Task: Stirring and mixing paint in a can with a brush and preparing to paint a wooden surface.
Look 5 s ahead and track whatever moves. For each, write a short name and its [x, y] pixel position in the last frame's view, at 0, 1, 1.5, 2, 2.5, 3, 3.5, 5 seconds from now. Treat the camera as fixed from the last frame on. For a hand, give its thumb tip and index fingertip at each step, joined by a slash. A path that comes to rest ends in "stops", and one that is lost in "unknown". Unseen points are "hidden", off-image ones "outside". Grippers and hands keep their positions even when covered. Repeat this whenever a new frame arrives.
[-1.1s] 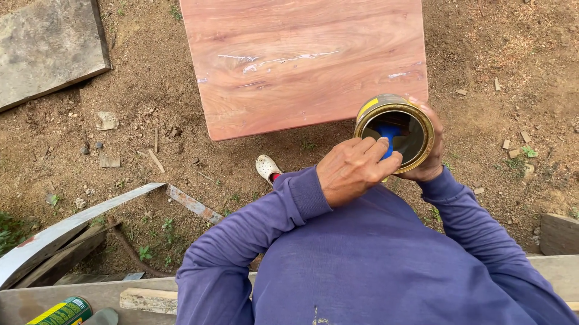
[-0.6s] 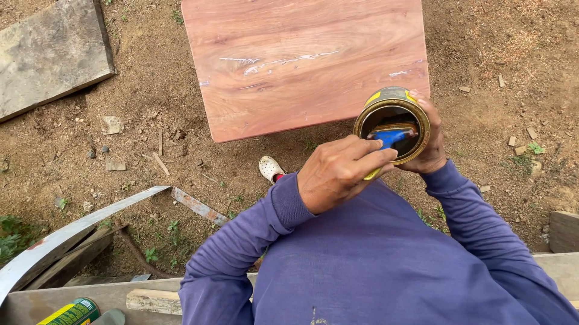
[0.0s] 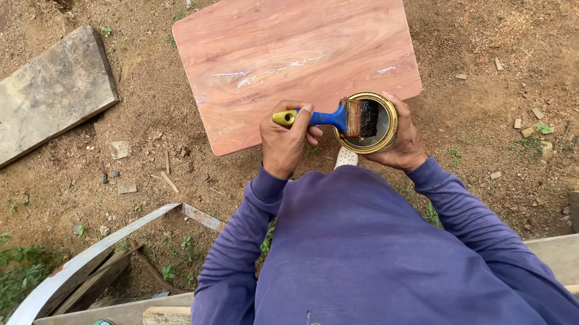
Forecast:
paintbrush with blue and yellow handle: [331, 118] [355, 132] [357, 131] [358, 135] [357, 132] [349, 132] [350, 128] [314, 123]
left hand: [310, 107]/[312, 108] [353, 145]/[352, 134] [357, 148]/[356, 137] [359, 152]/[359, 142] [362, 144]/[359, 137] [343, 139]/[340, 132] [346, 130]/[343, 123] [300, 124]/[300, 122]
right hand: [354, 152]/[388, 98] [355, 148]/[391, 99] [359, 145]/[384, 101] [358, 148]/[386, 103] [357, 149]/[381, 109] [358, 149]/[394, 104] [358, 149]/[392, 105] [342, 150]/[381, 99]

